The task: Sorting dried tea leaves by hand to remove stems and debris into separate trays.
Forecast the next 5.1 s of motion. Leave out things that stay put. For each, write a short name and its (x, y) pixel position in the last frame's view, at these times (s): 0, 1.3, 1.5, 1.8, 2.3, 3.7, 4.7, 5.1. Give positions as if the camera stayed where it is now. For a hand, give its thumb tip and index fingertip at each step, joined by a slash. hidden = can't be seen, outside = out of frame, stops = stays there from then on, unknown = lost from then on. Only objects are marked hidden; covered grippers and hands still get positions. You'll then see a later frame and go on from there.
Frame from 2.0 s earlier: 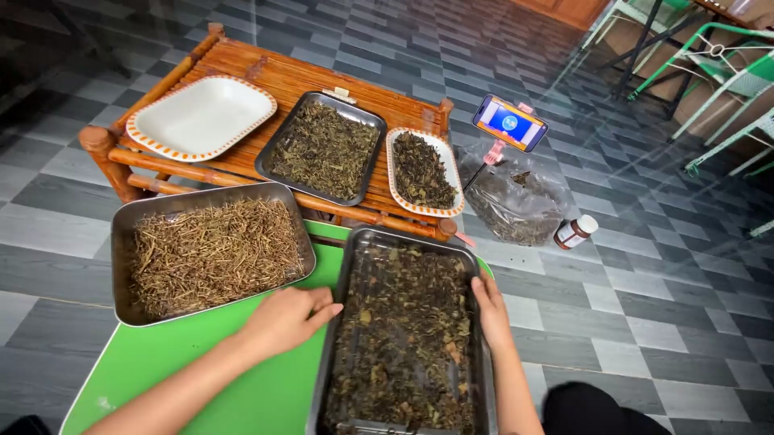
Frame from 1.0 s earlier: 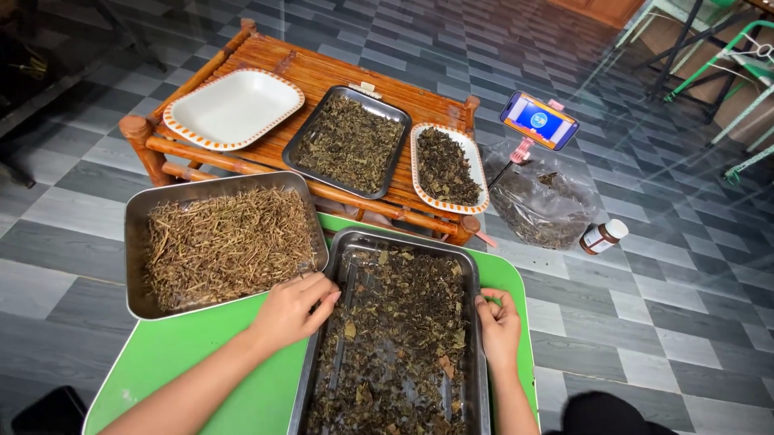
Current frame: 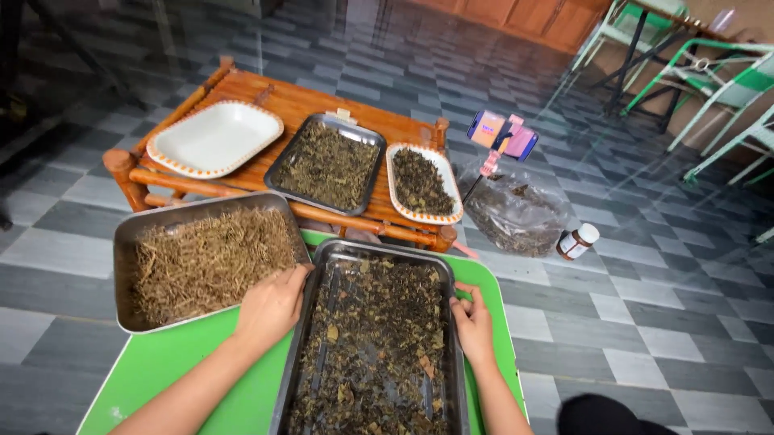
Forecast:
large steel tray of tea leaves: (375, 347) (366, 352) (365, 353) (356, 354) (370, 362) (340, 392) stops
dark metal tray of tea stems: (212, 261) (212, 261) (212, 257) (212, 256) (221, 257) (346, 260) stops
left hand: (299, 289)/(305, 276) (319, 299)/(314, 270) (295, 294)/(294, 273) (270, 293)/(279, 281) (263, 294)/(293, 279) (344, 297)/(349, 293) (332, 366)/(337, 356) (329, 361)/(330, 358)
right hand: (456, 303)/(456, 289) (445, 316)/(455, 294) (446, 316)/(452, 269) (441, 295)/(444, 271) (489, 380)/(481, 377) (416, 297)/(423, 287) (367, 385)/(355, 375) (381, 354)/(375, 353)

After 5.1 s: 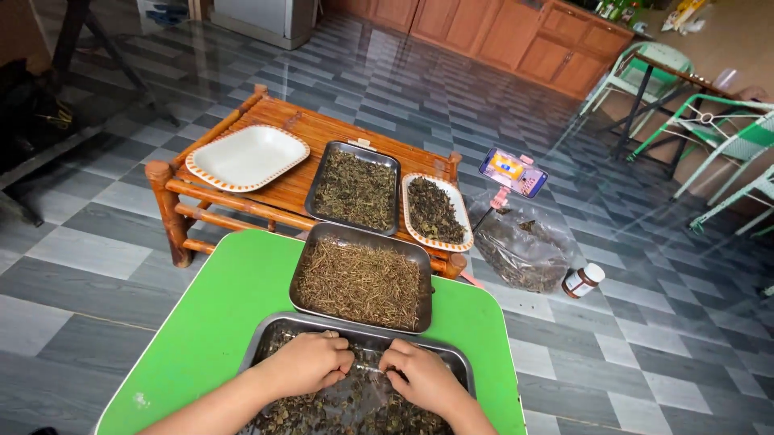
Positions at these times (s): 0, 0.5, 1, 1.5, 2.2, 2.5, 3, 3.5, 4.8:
left hand: (338, 376)/(339, 373) (366, 394)/(365, 377) (352, 371)/(360, 375) (349, 365)/(353, 362) (350, 368)/(366, 356) (357, 374)/(362, 368) (351, 366)/(352, 357) (353, 365)/(359, 356) (371, 375)/(383, 349)
right hand: (389, 373)/(384, 372) (390, 381)/(383, 376) (392, 376)/(387, 377) (365, 378)/(370, 379) (416, 326)/(405, 314) (399, 364)/(394, 365) (385, 371)/(387, 367) (422, 331)/(409, 313) (406, 363)/(406, 353)

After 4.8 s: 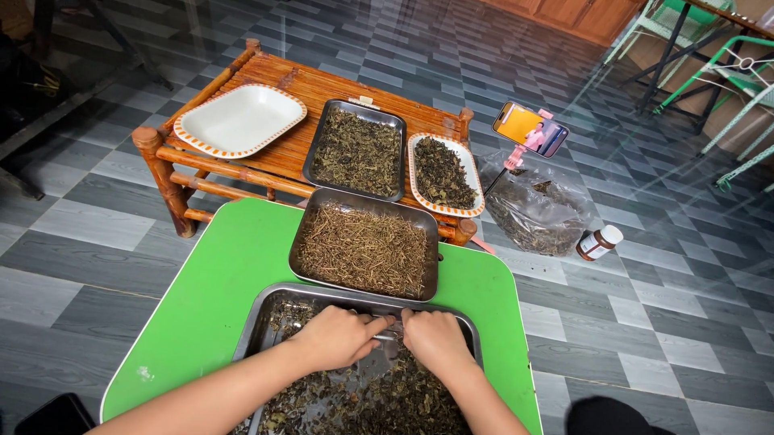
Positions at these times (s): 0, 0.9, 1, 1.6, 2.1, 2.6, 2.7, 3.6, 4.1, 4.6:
left hand: (377, 345)/(389, 318) (375, 337)/(366, 336) (373, 337)/(366, 335) (374, 360)/(359, 357) (375, 353)/(366, 353) (384, 366)/(384, 357) (384, 365)/(385, 355) (384, 324)/(386, 323) (379, 294)/(381, 286) (372, 357)/(375, 355)
right hand: (413, 331)/(413, 322) (411, 342)/(410, 343) (410, 342)/(404, 344) (420, 351)/(409, 352) (415, 360)/(410, 355) (407, 367)/(408, 366) (410, 371)/(408, 371) (413, 325)/(415, 330) (410, 380)/(409, 373) (421, 345)/(418, 342)

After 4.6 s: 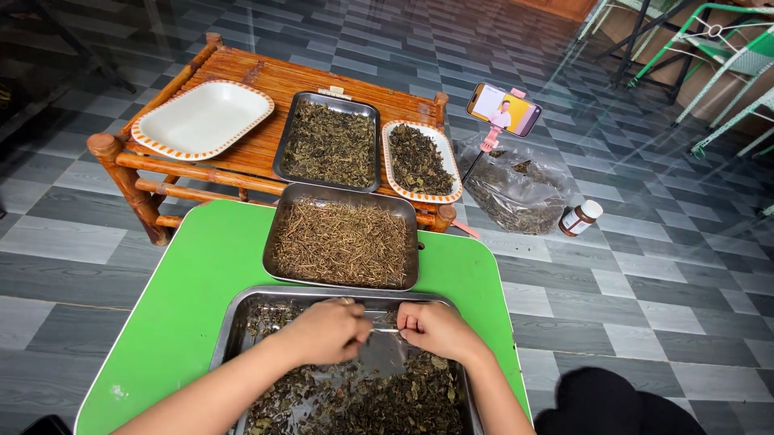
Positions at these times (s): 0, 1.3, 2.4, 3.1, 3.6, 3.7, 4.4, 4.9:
left hand: (357, 350)/(359, 348) outside (355, 330)/(353, 328) (352, 332)/(357, 325) (338, 318)/(350, 301) (356, 329)/(358, 316) (351, 325)/(353, 318) (357, 331)/(352, 325)
right hand: (406, 334)/(402, 332) (408, 336)/(386, 339) (388, 354)/(387, 356) (391, 277)/(390, 261) (391, 339)/(391, 339) (388, 337)/(391, 337) (363, 342)/(364, 334) (361, 342)/(363, 332)

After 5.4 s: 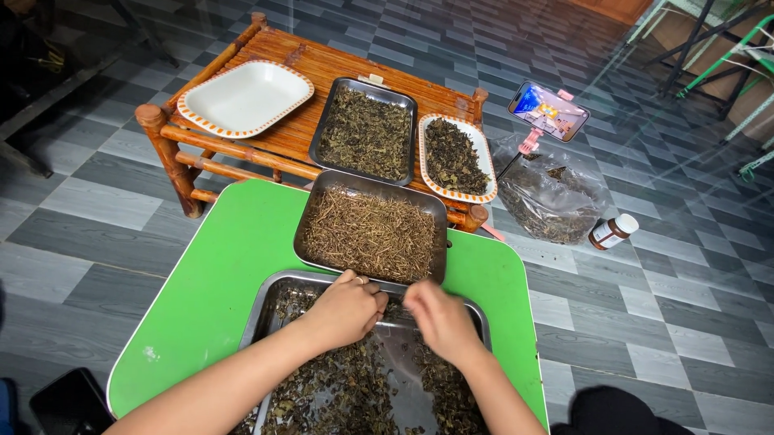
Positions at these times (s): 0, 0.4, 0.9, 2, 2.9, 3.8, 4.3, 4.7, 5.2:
left hand: (378, 317)/(379, 313) (373, 354)/(372, 350) (374, 352)/(372, 348) (374, 375)/(374, 347) (370, 340)/(372, 339) (382, 314)/(380, 318) (393, 299)/(399, 292) (423, 417)/(454, 394) (375, 319)/(376, 310)
right hand: (411, 301)/(408, 305) (400, 311)/(401, 312) (401, 325)/(402, 320) (403, 362)/(400, 364) (387, 354)/(377, 345) (390, 373)/(392, 374) (430, 289)/(426, 272) (424, 298)/(413, 287) (421, 315)/(412, 311)

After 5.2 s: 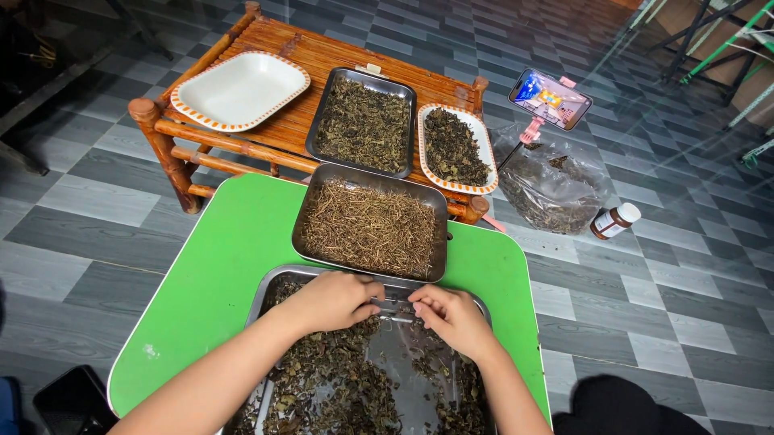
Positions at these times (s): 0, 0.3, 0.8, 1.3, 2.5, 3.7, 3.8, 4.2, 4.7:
left hand: (375, 312)/(376, 303) (363, 337)/(369, 324) (348, 298)/(353, 295) (353, 300)/(356, 297) (321, 426)/(335, 378) (323, 402)/(329, 374) (324, 402)/(329, 373) (324, 402)/(331, 373) (321, 393)/(329, 366)
right hand: (422, 308)/(412, 304) (414, 329)/(416, 331) (431, 359)/(430, 360) (408, 272)/(415, 276) (401, 403)/(400, 402) (385, 310)/(376, 307) (384, 313)/(383, 312) (385, 313)/(389, 310) (351, 367)/(359, 360)

